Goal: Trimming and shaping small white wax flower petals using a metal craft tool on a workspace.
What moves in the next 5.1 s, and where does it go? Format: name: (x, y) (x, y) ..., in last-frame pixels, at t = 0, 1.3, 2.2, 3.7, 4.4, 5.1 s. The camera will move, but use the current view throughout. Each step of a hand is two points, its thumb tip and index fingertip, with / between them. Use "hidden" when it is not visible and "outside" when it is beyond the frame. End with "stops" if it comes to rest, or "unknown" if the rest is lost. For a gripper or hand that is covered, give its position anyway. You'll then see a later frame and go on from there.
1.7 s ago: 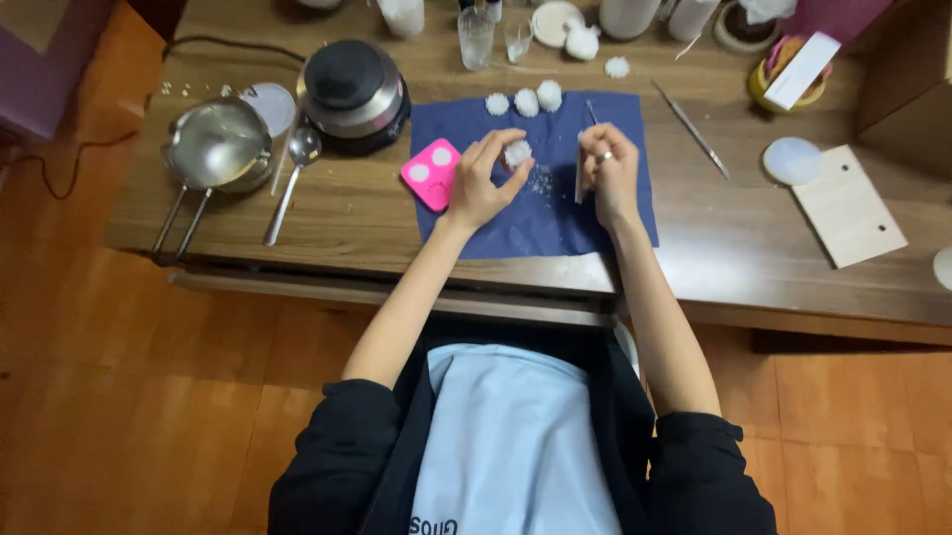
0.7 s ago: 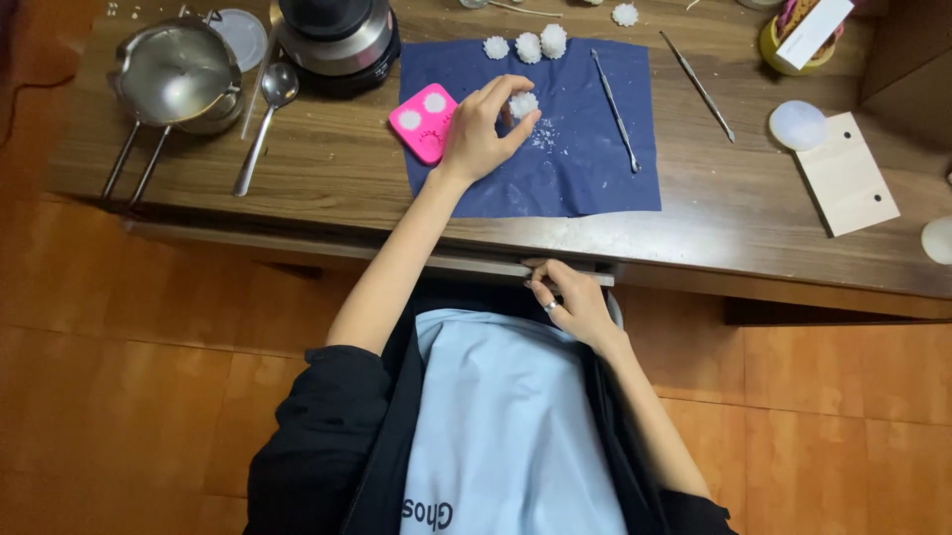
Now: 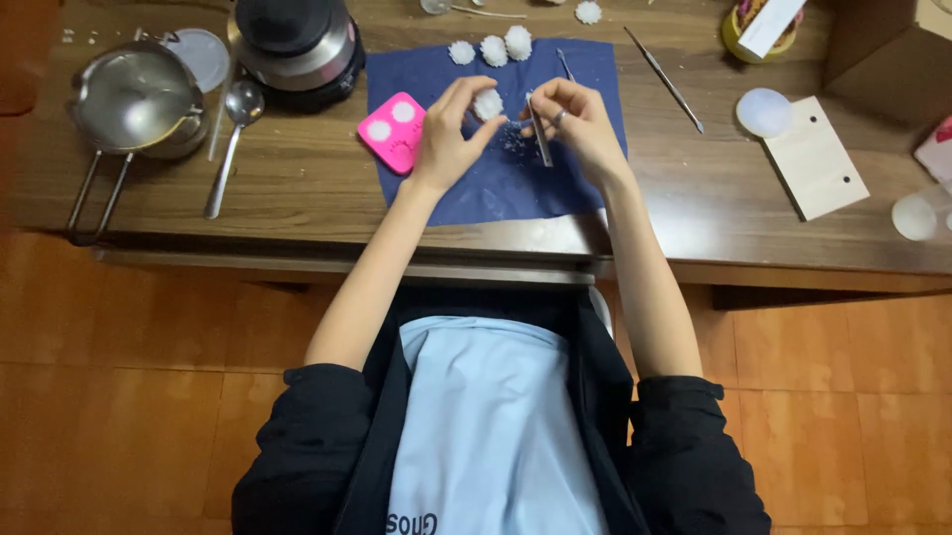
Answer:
white wax flower: (488, 104) (506, 65) (515, 81) (518, 81) (522, 91) (517, 80)
flat metal craft blade: (538, 131) (545, 76) (550, 90) (547, 101) stops
left hand: (505, 117)/(494, 87) (519, 80)/(515, 41) (514, 82)/(517, 70) (520, 84)/(521, 72) (519, 92)/(523, 78) (518, 82)/(521, 69)
right hand: (531, 99)/(533, 106) (536, 81)/(537, 84) (545, 90)/(548, 99) (544, 103)/(545, 111) (540, 103)/(543, 113) (545, 101)/(554, 111)

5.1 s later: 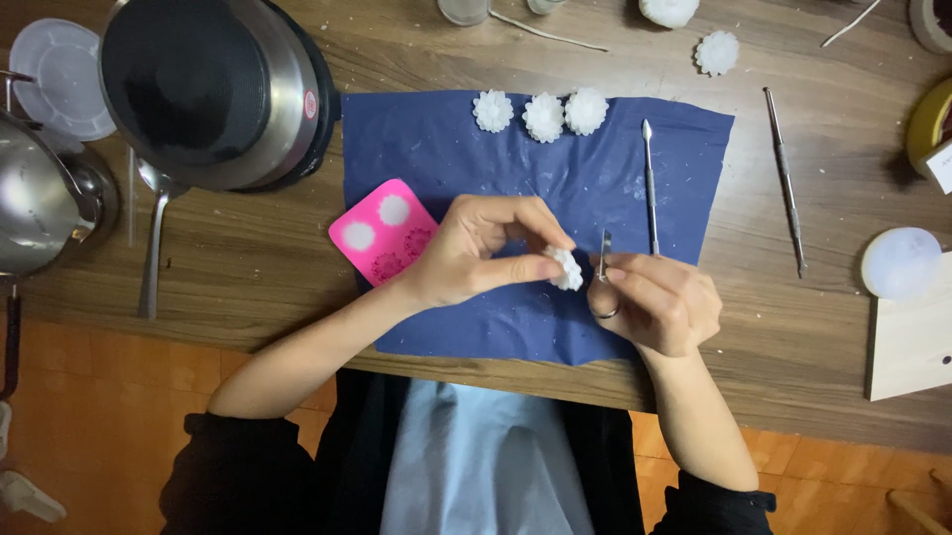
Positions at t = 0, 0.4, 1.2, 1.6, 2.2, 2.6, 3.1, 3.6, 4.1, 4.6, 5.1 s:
white wax flower: (564, 267) (550, 255) (551, 254) (556, 261) (557, 267) (556, 264) (555, 253) (546, 240) (530, 244) (510, 264) (512, 276)
flat metal craft blade: (604, 254) (591, 258) (585, 264) (584, 266) (581, 271) hidden hidden hidden (592, 263) (565, 238) (583, 229)
left hand: (564, 273)/(574, 249) (551, 258)/(562, 235) (550, 251)/(564, 234) (555, 255)/(574, 241) (559, 257)/(582, 246) (557, 252)/(580, 241) (553, 244)/(573, 231) (550, 254)/(574, 233) (542, 248)/(543, 238) (518, 273)/(521, 254) (526, 286)/(515, 270)
right hand: (600, 263)/(609, 274) (612, 258)/(600, 260) (592, 244)/(601, 249) (591, 243)/(595, 249) (577, 258)/(584, 263) (574, 256)/(579, 260) (571, 270)/(581, 266) (600, 239)/(594, 240) (610, 211)/(593, 233) (613, 235)/(621, 208) (630, 236)/(665, 206)

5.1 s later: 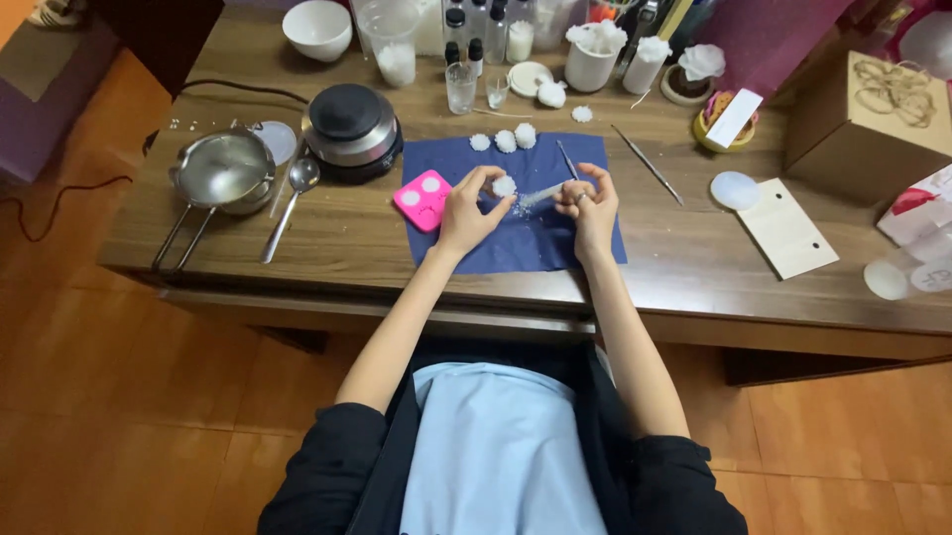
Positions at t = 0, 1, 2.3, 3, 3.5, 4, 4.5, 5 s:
white wax flower: (503, 187) (506, 189) (518, 145) (525, 162) (523, 159) (514, 153) (518, 144) (521, 140)
flat metal craft blade: (543, 195) (532, 189) (551, 166) (553, 186) (555, 174) (545, 164) (549, 144) (539, 157)
left hand: (512, 200)/(503, 177) (512, 205)/(515, 177) (520, 143)/(522, 133) (526, 160)/(531, 158) (524, 159)/(527, 158) (520, 151)/(524, 151) (520, 158)/(521, 130) (518, 153)/(517, 127)
right hand: (569, 187)/(581, 167) (553, 185)/(568, 171) (565, 146)/(565, 137) (546, 171)/(544, 160) (556, 162)/(558, 154) (550, 165)/(554, 158) (557, 150)/(561, 137) (545, 150)/(547, 143)

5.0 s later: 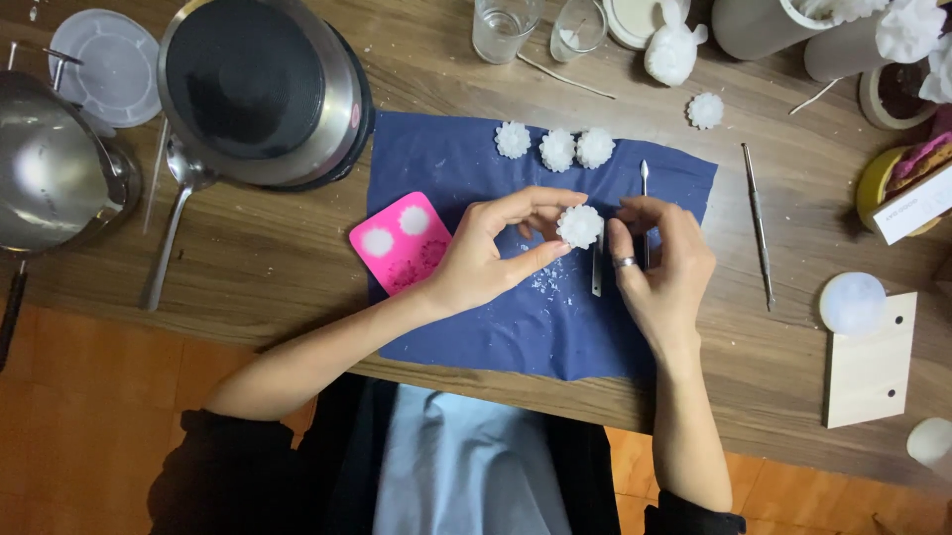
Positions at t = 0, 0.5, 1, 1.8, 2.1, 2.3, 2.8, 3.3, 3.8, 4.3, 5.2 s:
white wax flower: (580, 226) (586, 244) (597, 260) (562, 230) (549, 215) (550, 218) (567, 232) (568, 242) (565, 247) (555, 228) (560, 204)
flat metal craft blade: (598, 259) (598, 259) (598, 259) (598, 259) (598, 259) (598, 259) (597, 259) (605, 251) (614, 242) (591, 284) (606, 276)
left hand: (566, 246)/(581, 198) (570, 257)/(589, 216) (576, 259)/(581, 259) (559, 230)/(554, 235) (552, 206)/(550, 205) (554, 211)/(554, 207) (572, 249)/(565, 212) (575, 261)/(572, 219) (578, 277)/(574, 218) (571, 253)/(565, 199) (549, 222)/(578, 170)
right hand: (613, 216)/(621, 208) (573, 262)/(594, 236) (589, 264)/(588, 262) (613, 244)/(628, 233) (600, 280)/(620, 251) (595, 283)/(616, 224) (593, 283)/(600, 226) (581, 254)/(588, 238) (605, 247)/(615, 233) (605, 249)/(607, 261) (616, 255)/(613, 250)

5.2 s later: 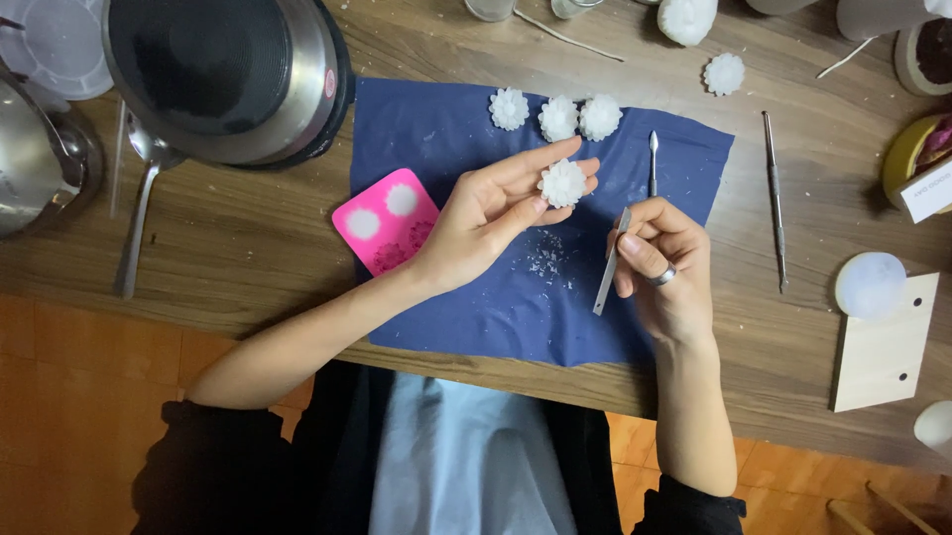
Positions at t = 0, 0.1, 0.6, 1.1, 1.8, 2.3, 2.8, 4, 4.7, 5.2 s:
white wax flower: (562, 183) (562, 185) (543, 152) (553, 206) (567, 238) (573, 250) (573, 254) (575, 263) (571, 250) (571, 251)
flat metal craft blade: (611, 262) (613, 262) (598, 251) (593, 240) (602, 247) (612, 244) (611, 248) (623, 247) (615, 244) (599, 249)
left hand: (551, 203)/(583, 144) (551, 205)/(584, 146) (544, 178)/(549, 106) (563, 204)/(566, 183) (577, 243)/(579, 220) (579, 253)/(584, 232) (578, 258)/(588, 236) (578, 258)/(590, 245) (571, 244)/(586, 229) (573, 249)/(583, 227)
right hand: (623, 237)/(620, 231) (623, 237)/(617, 233) (596, 234)/(601, 243) (594, 237)/(595, 235) (616, 237)/(609, 246) (606, 249)/(607, 253) (603, 254)/(605, 262) (625, 253)/(621, 264) (618, 253)/(620, 247) (596, 247)/(594, 246)

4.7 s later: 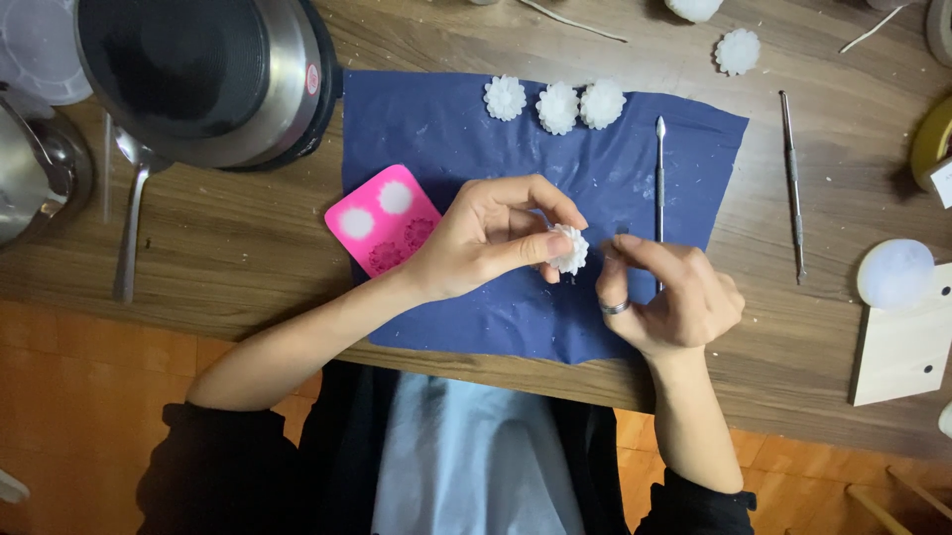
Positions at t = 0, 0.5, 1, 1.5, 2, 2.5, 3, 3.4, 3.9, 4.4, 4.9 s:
white wax flower: (568, 248) (569, 249) (571, 255) (569, 254) (542, 214) (526, 249) (458, 286) (464, 273) (470, 280) (469, 294) (474, 301)
flat metal craft blade: (616, 241) (598, 248) (600, 256) (602, 264) (604, 271) (589, 284) (565, 342) (564, 337) (603, 317) (570, 334) (574, 330)
left hand: (568, 242)/(585, 226) (570, 248)/(581, 224) (574, 250)/(586, 234) (571, 248)/(587, 232) (557, 226)/(571, 201) (539, 252)/(553, 243) (465, 287)/(472, 270) (471, 276)/(477, 268) (476, 282)/(482, 271) (474, 291)/(480, 288) (479, 298)/(483, 295)
right hand: (620, 250)/(621, 243) (596, 245)/(594, 243) (593, 247)/(590, 248) (586, 254)/(585, 256) (596, 233)/(595, 239) (599, 250)/(598, 258) (606, 324)/(587, 324) (609, 329)/(591, 323) (626, 330)/(638, 297) (596, 339)/(600, 320) (594, 336)/(599, 318)

